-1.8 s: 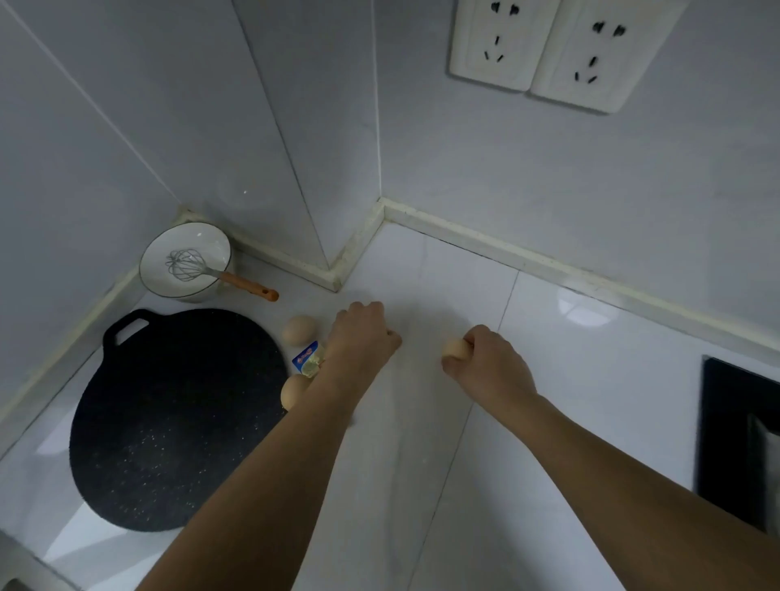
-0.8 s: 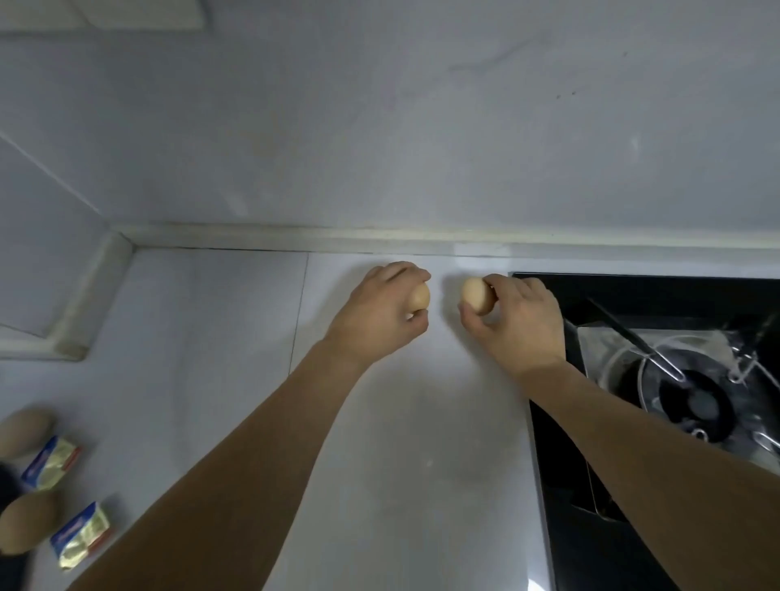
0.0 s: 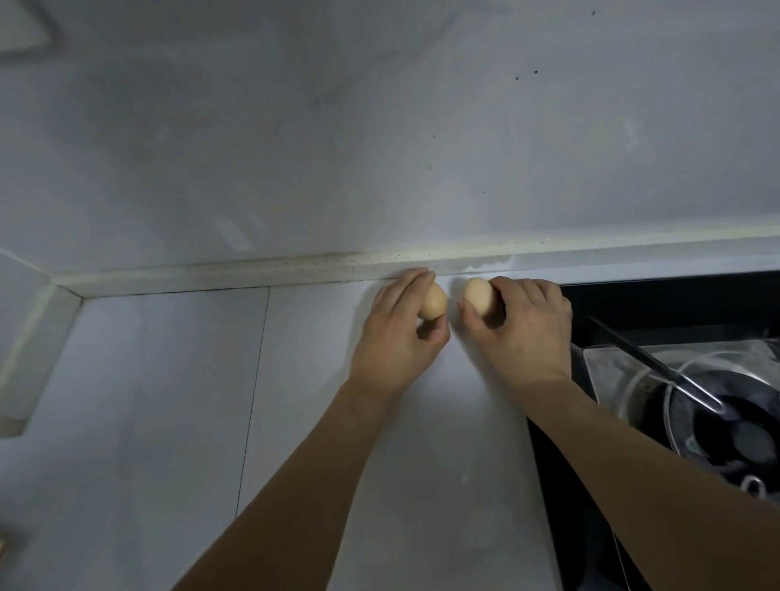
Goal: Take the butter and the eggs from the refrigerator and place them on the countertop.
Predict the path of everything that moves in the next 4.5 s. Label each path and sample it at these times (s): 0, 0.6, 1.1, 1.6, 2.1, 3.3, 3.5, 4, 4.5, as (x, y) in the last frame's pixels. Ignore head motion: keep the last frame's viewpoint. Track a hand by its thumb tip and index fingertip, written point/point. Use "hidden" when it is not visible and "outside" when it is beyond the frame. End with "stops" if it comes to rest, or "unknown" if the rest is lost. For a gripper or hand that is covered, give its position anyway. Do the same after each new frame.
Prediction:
brown egg: (431, 302) (438, 302) (447, 298) (447, 288) stops
left hand: (441, 316)/(427, 278) (441, 312)/(433, 277) (448, 311)/(436, 283) (451, 303)/(439, 274) (458, 300)/(441, 273) (429, 296)/(405, 267) (361, 329)/(345, 292) outside outside
right hand: (467, 303)/(490, 294) (468, 297)/(484, 276) (480, 289)/(491, 267) (489, 296)/(497, 276) (493, 292)/(499, 274) (492, 288)/(507, 251) (474, 312)/(489, 259) (83, 553)/(89, 454) outside

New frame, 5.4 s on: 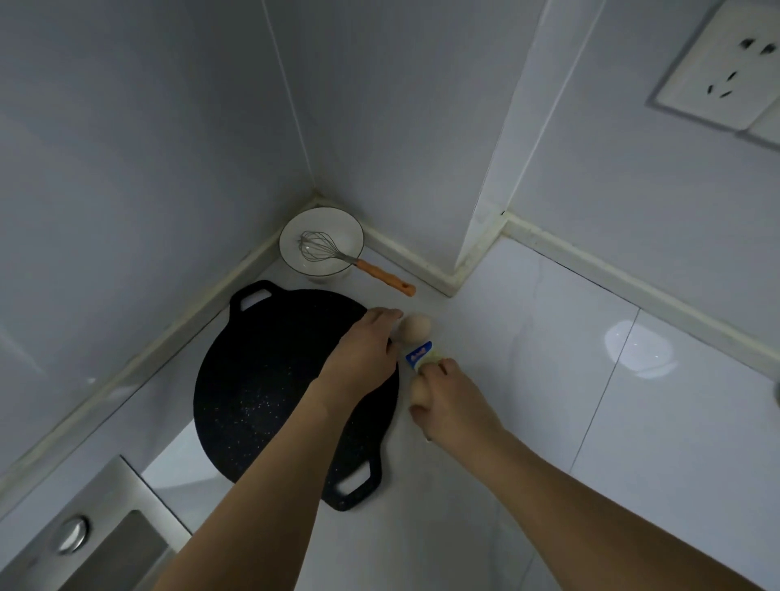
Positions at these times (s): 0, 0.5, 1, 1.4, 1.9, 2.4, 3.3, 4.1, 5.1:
pale egg: (414, 328) (424, 322) (519, 341) (629, 399) (766, 465) outside outside outside outside
brown egg: (419, 391) (502, 388) (617, 399) (749, 464) outside outside outside outside outside
left hand: (396, 340)/(399, 307) (425, 332)/(424, 308) (529, 354)/(526, 319) (647, 413)/(637, 379) outside/(774, 468) outside outside outside outside
right hand: (412, 402)/(420, 377) (485, 393)/(501, 372) (609, 404)/(625, 384) (750, 473)/(758, 456) outside outside outside outside outside

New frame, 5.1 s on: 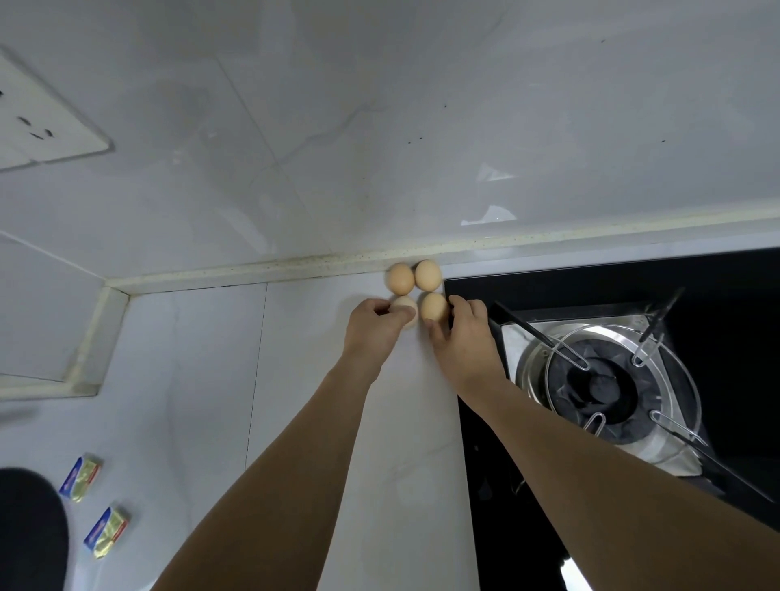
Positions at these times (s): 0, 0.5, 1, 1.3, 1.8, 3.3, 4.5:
small butter packet: (79, 478) (79, 478) (79, 478) (79, 478) (77, 479) (363, 393) (399, 353)
small butter packet: (106, 531) (106, 531) (106, 531) (106, 531) (102, 537) (407, 387) (432, 351)
left hand: (411, 307)/(396, 305) (346, 355)/(338, 362) (161, 492)/(161, 482) (48, 552)/(46, 541) (80, 496)/(64, 483) (349, 407)/(360, 380) (405, 366)/(380, 355)
right hand: (432, 317)/(446, 300) (412, 366)/(424, 323) (223, 486)/(228, 434) (122, 540)/(122, 496) (113, 539)/(96, 504) (416, 398)/(418, 374) (432, 361)/(454, 354)

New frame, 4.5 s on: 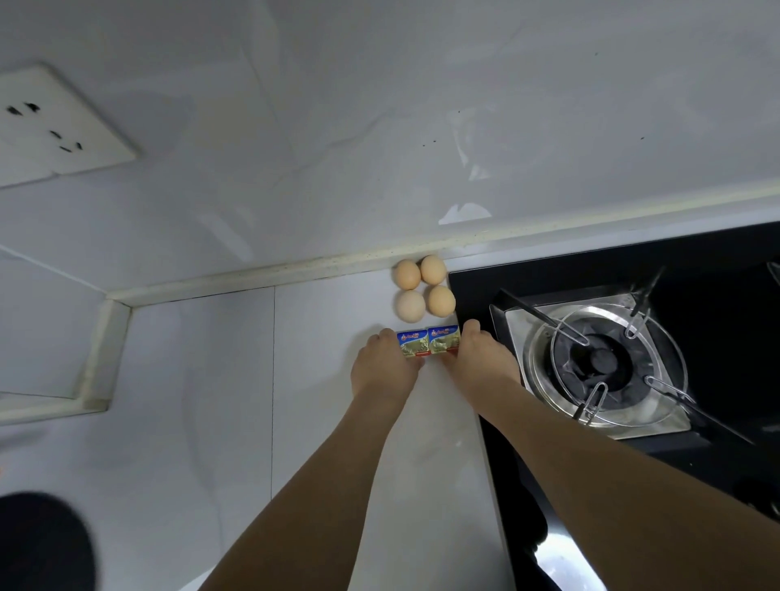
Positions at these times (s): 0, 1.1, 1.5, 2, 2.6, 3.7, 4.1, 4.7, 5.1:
white bowl: outside outside outside outside outside (36, 479) (182, 384) (335, 299) (347, 292)
wire whisk with wooden handle: outside outside outside outside outside (65, 509) (216, 421) (360, 334) (372, 326)
left hand: (420, 356)/(394, 348) (319, 417)/(298, 386) (130, 510)/(105, 482) outside outside outside (132, 423)/(149, 428) (289, 315)/(297, 317) (306, 304)/(315, 310)
right hand: (444, 349)/(465, 341) (367, 401)/(384, 360) (185, 477)/(192, 431) outside outside (44, 486)/(43, 502) (218, 395)/(202, 417) (359, 312)/(371, 289) (382, 305)/(381, 307)

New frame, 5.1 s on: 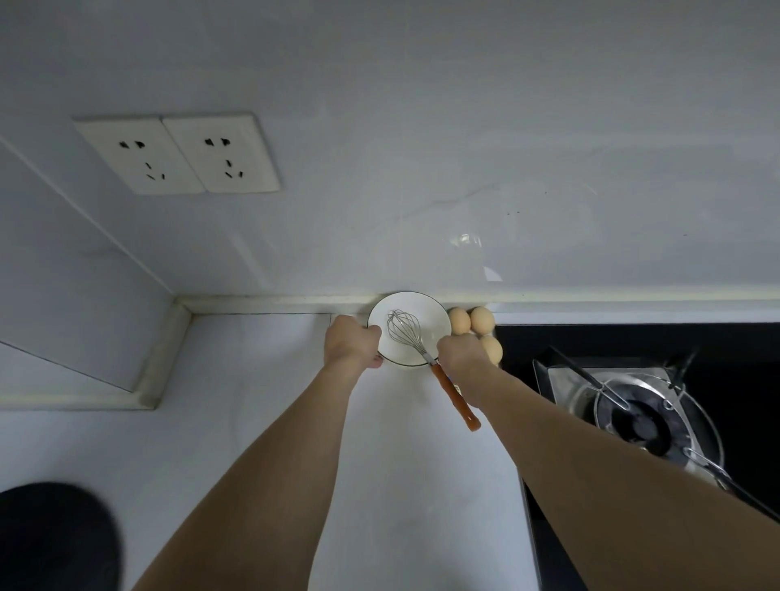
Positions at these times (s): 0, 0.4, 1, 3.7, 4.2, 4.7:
black two-handled griddle pan: (46, 554) (46, 554) (46, 554) hidden (404, 508) (407, 505)
left hand: (370, 334)/(374, 340) (366, 340)/(371, 348) (241, 389)/(234, 374) unknown
right hand: (448, 343)/(444, 346) (442, 352)/(444, 347) (356, 370)/(369, 326) unknown

